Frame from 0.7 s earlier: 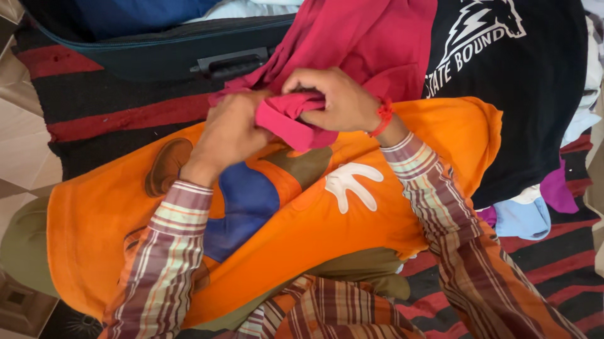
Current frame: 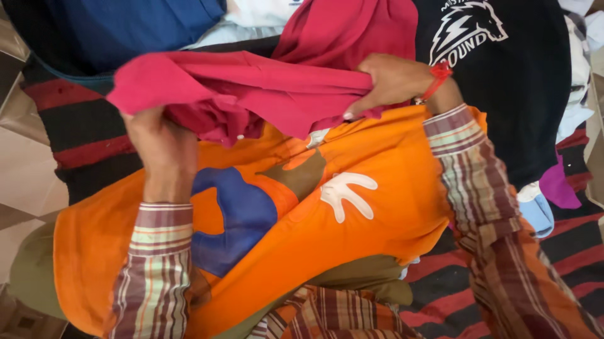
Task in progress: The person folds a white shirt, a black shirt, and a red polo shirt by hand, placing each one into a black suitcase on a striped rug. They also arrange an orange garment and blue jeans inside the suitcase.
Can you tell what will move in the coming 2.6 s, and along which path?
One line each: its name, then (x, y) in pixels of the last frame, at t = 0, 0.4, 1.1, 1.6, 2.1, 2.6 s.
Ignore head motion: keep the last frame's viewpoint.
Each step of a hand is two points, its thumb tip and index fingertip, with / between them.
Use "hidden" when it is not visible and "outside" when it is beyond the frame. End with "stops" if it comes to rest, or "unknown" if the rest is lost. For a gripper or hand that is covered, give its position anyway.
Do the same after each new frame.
red polo shirt: (307, 80) (303, 74) (328, 73) (331, 67) (342, 63) (348, 84)
left hand: (158, 87)/(147, 69) (118, 84)/(121, 69) (261, 139)/(258, 112) (238, 120)/(236, 113) (223, 117)/(219, 83) (196, 92)/(188, 88)
right hand: (350, 115)/(358, 88) (319, 155)/(320, 129) (397, 106)/(391, 82) (440, 42)/(437, 36) (459, 61)/(453, 44) (482, 85)/(483, 71)

